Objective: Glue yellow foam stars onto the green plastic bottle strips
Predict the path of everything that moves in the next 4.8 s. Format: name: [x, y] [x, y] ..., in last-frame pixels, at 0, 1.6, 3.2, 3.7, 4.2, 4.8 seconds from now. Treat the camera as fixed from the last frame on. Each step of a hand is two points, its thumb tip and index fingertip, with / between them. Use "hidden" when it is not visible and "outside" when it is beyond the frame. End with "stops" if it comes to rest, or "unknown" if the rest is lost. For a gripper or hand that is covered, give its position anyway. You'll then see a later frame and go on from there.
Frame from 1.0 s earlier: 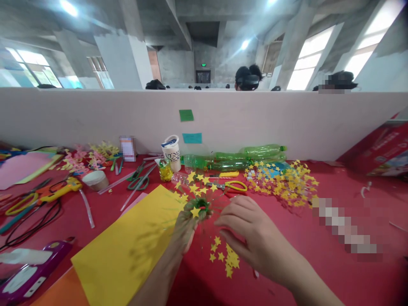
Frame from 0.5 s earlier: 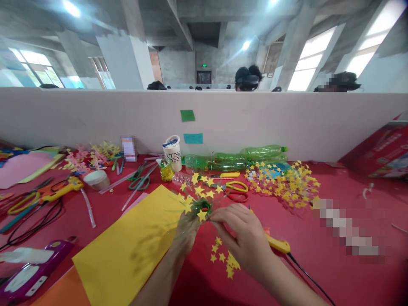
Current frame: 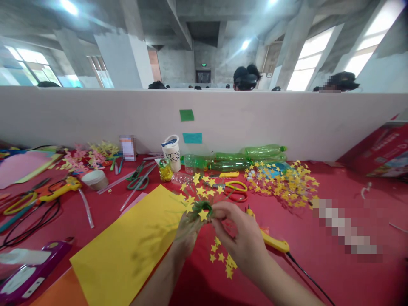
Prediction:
right hand: [217, 221]/[211, 213] [221, 221]/[213, 224] [221, 219]/[219, 226] [218, 224]/[217, 224] [240, 209]/[236, 209] [241, 199]/[235, 194]

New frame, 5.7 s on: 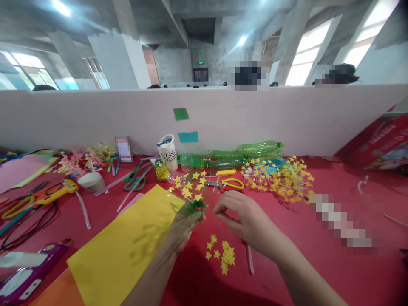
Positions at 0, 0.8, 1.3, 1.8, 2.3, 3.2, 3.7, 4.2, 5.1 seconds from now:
right hand: [220, 213]/[217, 219] [215, 214]/[208, 211] [217, 217]/[213, 218] [219, 218]/[209, 209] [219, 219]/[217, 223] [228, 215]/[222, 215] [210, 226]/[205, 231] [209, 225]/[199, 226] [210, 225]/[203, 229]

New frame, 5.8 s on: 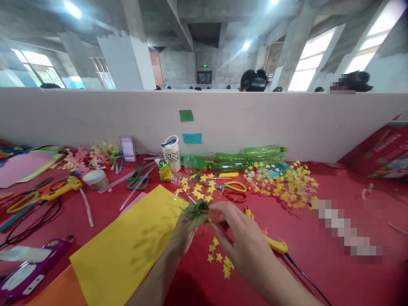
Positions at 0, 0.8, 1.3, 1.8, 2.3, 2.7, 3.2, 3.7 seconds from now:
right hand: [218, 225]/[209, 212] [220, 221]/[216, 223] [210, 228]/[203, 220] [211, 227]/[204, 225] [211, 230]/[204, 232] [212, 230]/[208, 231] [212, 232]/[208, 230] [216, 224]/[214, 233]

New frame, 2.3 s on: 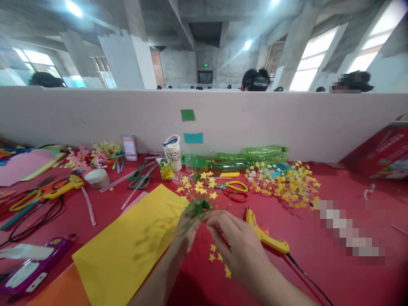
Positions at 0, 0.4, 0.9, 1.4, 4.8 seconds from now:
right hand: [213, 229]/[207, 231] [215, 230]/[210, 231] [214, 231]/[211, 230] [219, 224]/[216, 232] [229, 200]/[230, 208]

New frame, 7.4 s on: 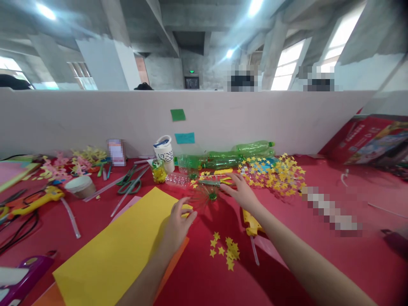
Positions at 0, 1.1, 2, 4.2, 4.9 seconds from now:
green plastic bottle top with star-tipped strips: [212, 194] [213, 203] stops
yellow foam star: hidden hidden [215, 241] [208, 223] [200, 215]
left hand: [196, 212]/[191, 201] [197, 214]/[199, 207] [210, 239]/[215, 242] [206, 226]/[208, 234] [200, 219]/[203, 223]
right hand: [224, 184]/[226, 175] [236, 198]/[231, 194] [218, 256]/[219, 258] [270, 231]/[262, 225] unknown

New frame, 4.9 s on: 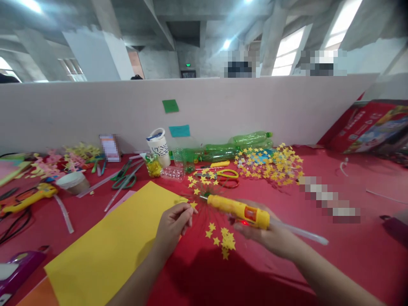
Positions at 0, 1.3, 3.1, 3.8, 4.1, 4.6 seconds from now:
yellow hot glue gun: hidden [238, 223] hidden [255, 208] stops
yellow foam star: [193, 206] [198, 211] [199, 212] [210, 213] [212, 216] [210, 205]
left hand: [193, 209]/[196, 214] [197, 213]/[200, 223] [197, 215]/[198, 227] [208, 215]/[210, 225] [208, 220]/[209, 228] [205, 208]/[206, 217]

